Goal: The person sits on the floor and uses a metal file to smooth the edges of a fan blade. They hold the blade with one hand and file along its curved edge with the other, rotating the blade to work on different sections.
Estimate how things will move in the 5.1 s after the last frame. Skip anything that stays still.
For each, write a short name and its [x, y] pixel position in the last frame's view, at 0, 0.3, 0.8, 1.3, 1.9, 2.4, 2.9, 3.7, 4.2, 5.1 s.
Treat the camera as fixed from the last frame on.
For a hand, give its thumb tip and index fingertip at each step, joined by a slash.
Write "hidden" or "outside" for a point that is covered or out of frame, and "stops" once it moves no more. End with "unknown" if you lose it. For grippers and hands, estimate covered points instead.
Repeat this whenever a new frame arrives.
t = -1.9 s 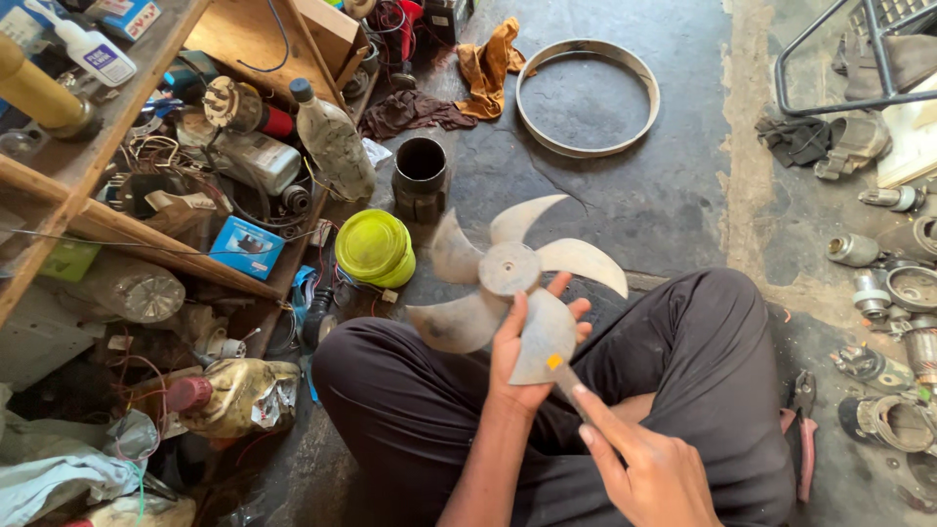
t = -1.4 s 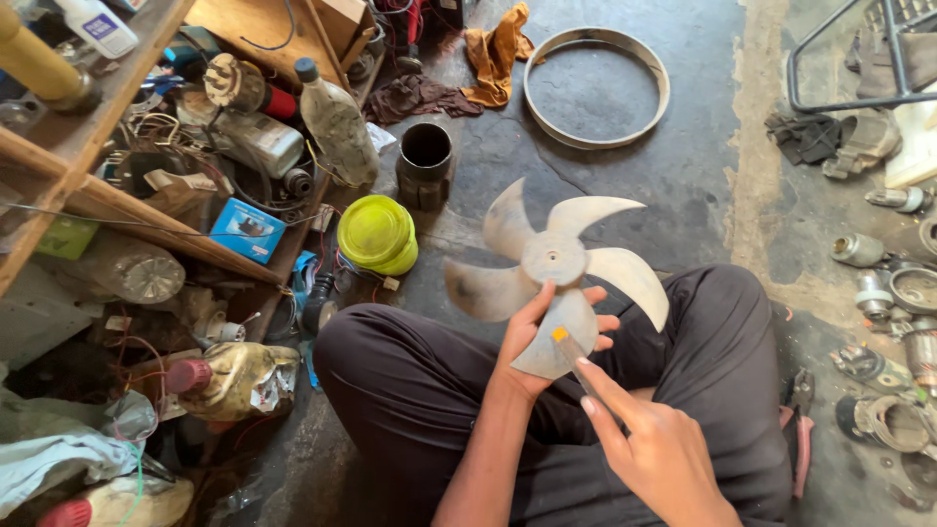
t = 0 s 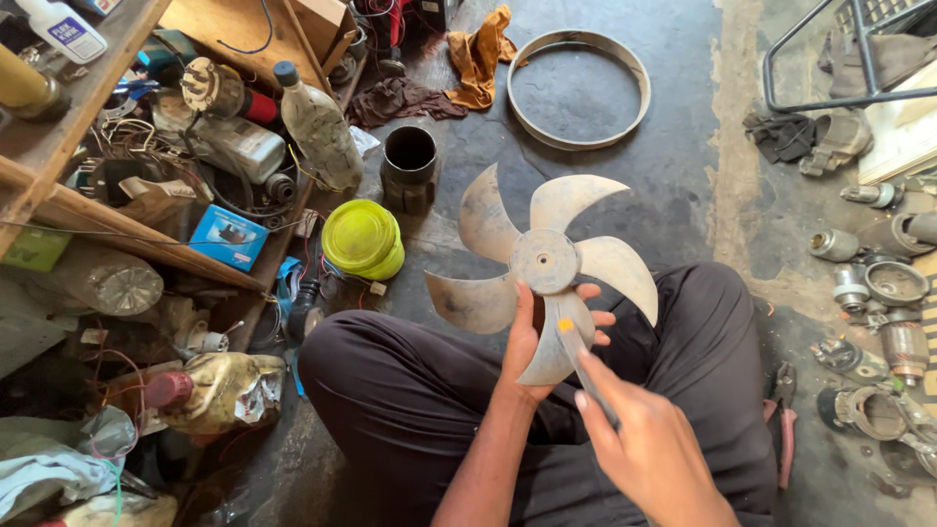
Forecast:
gray five-bladed fan propeller: [543, 262] [553, 270] [548, 271] [547, 272] [544, 268] [525, 263] [543, 269] [551, 272] [555, 277] [569, 281]
long flat metal file with yellow tip: [613, 411] [618, 411] [622, 433] [630, 428] [624, 412] [631, 413] [641, 426] [636, 423] [644, 424] [637, 420]
left hand: [511, 284]/[580, 282] [518, 288]/[588, 282] [520, 286]/[593, 286] [515, 289]/[582, 278] [513, 287]/[578, 276] [531, 288]/[567, 282] [536, 290]/[581, 300] [542, 293]/[588, 302] [545, 297]/[583, 294] [555, 301]/[591, 307]
right hand: [578, 392]/[579, 344] [583, 392]/[583, 339] [591, 402]/[592, 355] [595, 395]/[593, 348] [602, 391]/[601, 345] [601, 398]/[604, 349] [603, 394]/[608, 353] [602, 376]/[604, 343] [599, 372]/[602, 338] [604, 379]/[607, 343]

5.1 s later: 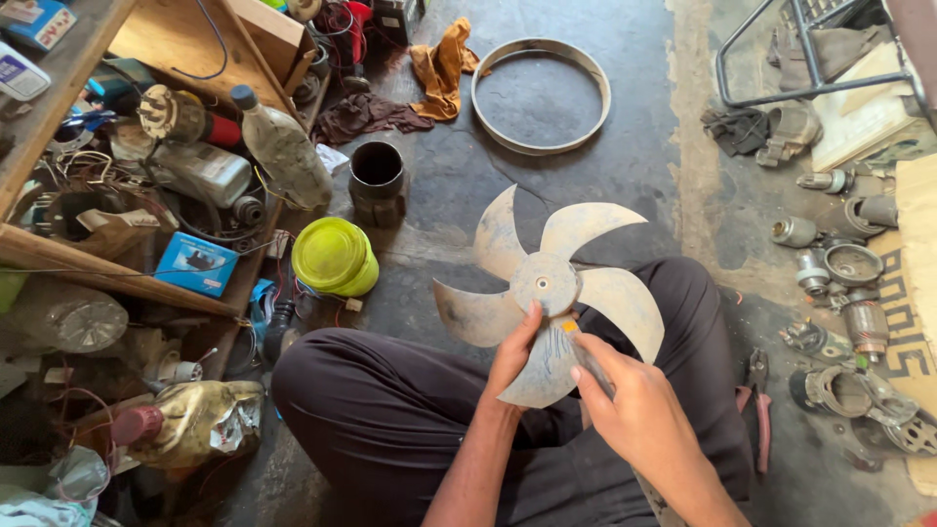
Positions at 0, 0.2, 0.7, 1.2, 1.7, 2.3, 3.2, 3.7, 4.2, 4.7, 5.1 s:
gray five-bladed fan propeller: [543, 284] [539, 286] [538, 286] [540, 285] [539, 286] [546, 287] [525, 280] stops
long flat metal file with yellow tip: [615, 417] [619, 423] [612, 419] [615, 426] [614, 423] [616, 420] [600, 428] [599, 441] [599, 429] [598, 438] [597, 446]
left hand: [531, 305]/[567, 308] [528, 303]/[564, 305] [522, 303]/[559, 300] [526, 304]/[563, 304] [525, 306]/[568, 313] [517, 305]/[572, 310] [513, 299]/[567, 293] [492, 300]/[569, 292] stops
right hand: [580, 379]/[582, 343] [573, 382]/[572, 342] [570, 377]/[573, 341] [572, 380]/[571, 343] [570, 379]/[571, 345] [571, 373]/[573, 340] [561, 380]/[562, 348] [555, 388]/[554, 356] [559, 378]/[561, 345] [556, 383]/[557, 352] [555, 386]/[553, 356]

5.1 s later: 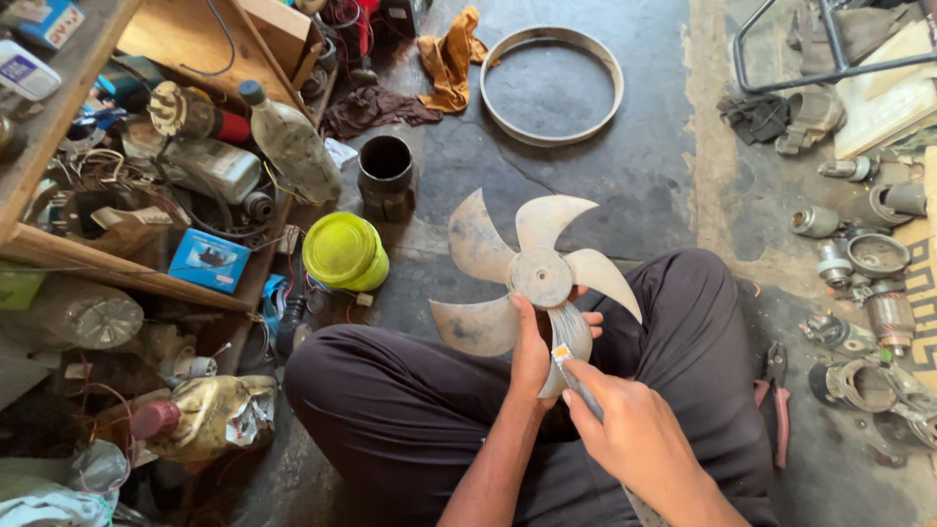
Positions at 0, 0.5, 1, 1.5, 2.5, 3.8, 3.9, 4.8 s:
long flat metal file with yellow tip: [611, 442] [606, 433] [609, 422] [622, 432] [628, 432] [617, 419] [632, 428] [624, 417]
right hand: [568, 381]/[566, 351] [565, 379]/[567, 347] [566, 365]/[568, 335] [570, 372]/[572, 341] [572, 376]/[569, 344] [571, 364]/[570, 333] [572, 374]/[570, 344] [583, 365]/[579, 330]

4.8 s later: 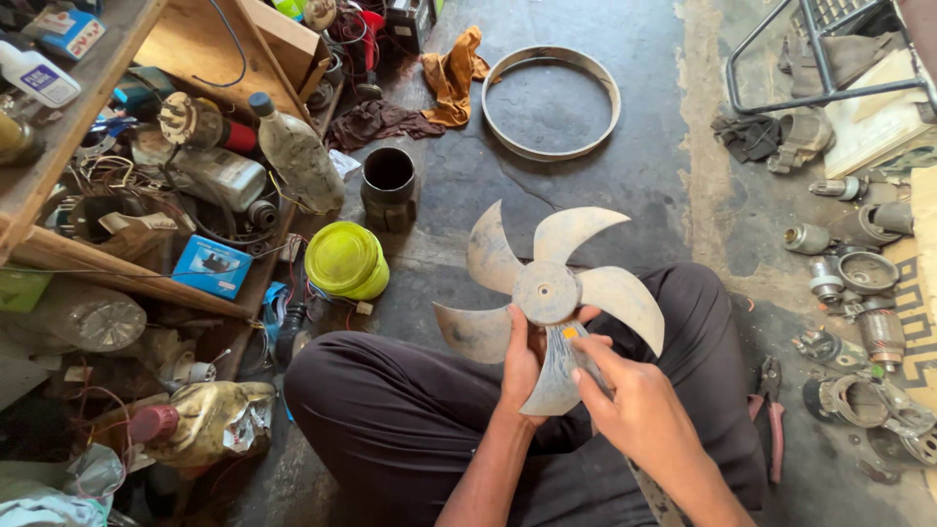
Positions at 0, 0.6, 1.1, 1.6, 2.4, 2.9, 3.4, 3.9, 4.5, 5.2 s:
long flat metal file with yellow tip: [619, 427] [625, 432] [633, 433] [635, 435] [633, 427] [638, 436] [635, 427] [635, 435] [628, 434] [624, 439]

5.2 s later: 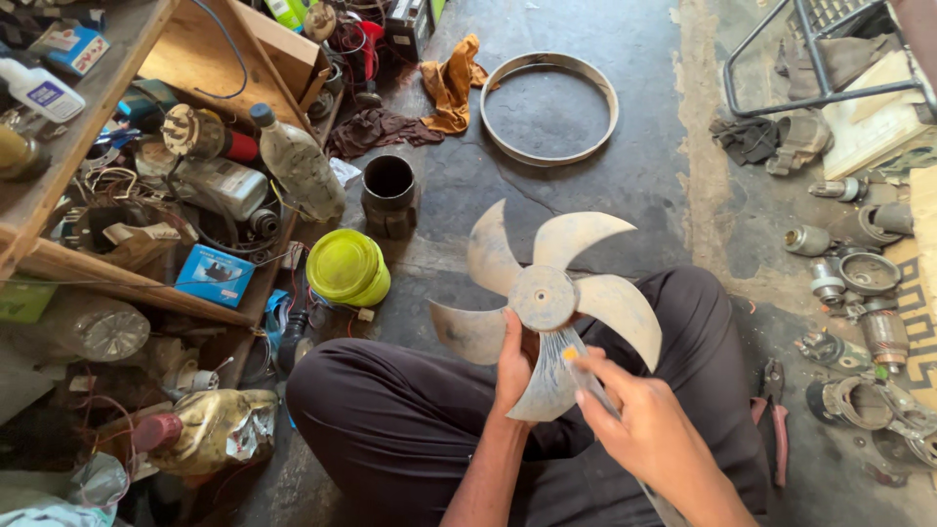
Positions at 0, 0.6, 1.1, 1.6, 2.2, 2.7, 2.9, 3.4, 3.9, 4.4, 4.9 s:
gray five-bladed fan propeller: [542, 297] [520, 286] [506, 292] [482, 286] [470, 278] [493, 289] [529, 305] [549, 317] stops
long flat metal file with yellow tip: [627, 444] [617, 442] [615, 439] [599, 456] [580, 448] [627, 424] [647, 433] [679, 463] [673, 461] [657, 450] [684, 462]
left hand: [503, 308]/[563, 293] [502, 309]/[558, 296] [521, 307]/[549, 290] [501, 297]/[526, 275] [493, 285]/[512, 263] [506, 285]/[545, 279] [534, 291]/[578, 305] [550, 329]/[576, 326] [550, 331]/[577, 331] [552, 335]/[584, 344] [551, 335]/[585, 341]
right hand: [579, 390]/[577, 356] [570, 391]/[570, 358] [570, 387]/[569, 354] [562, 401]/[563, 374] [551, 388]/[554, 361] [586, 380]/[592, 337] [603, 395]/[593, 358] [589, 411]/[584, 378] [577, 408]/[570, 382] [567, 402]/[558, 374] [566, 405]/[557, 377]

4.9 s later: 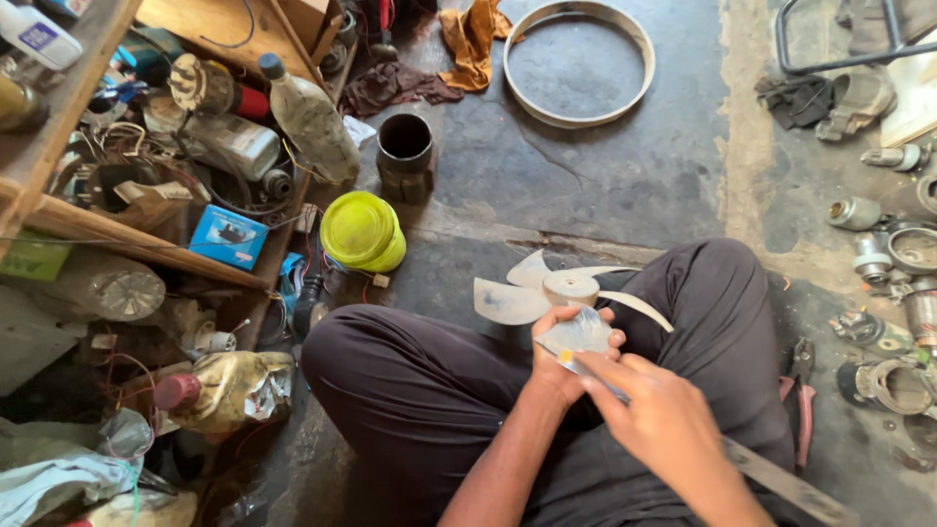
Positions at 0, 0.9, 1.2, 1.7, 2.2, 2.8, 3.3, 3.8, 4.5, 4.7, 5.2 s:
long flat metal file with yellow tip: [706, 441] [685, 416] [705, 428] [676, 412] [711, 407] [684, 393] [709, 430] [681, 415] [717, 418] [709, 419] [700, 417]
right hand: [585, 378]/[576, 350] [578, 368]/[566, 340] [584, 377]/[575, 349] [574, 366]/[564, 342] [573, 360]/[562, 339] [570, 356]/[558, 333] [591, 384]/[584, 354] [583, 373]/[577, 345] [597, 374]/[590, 346] [588, 375]/[579, 346] [588, 377]/[580, 342]

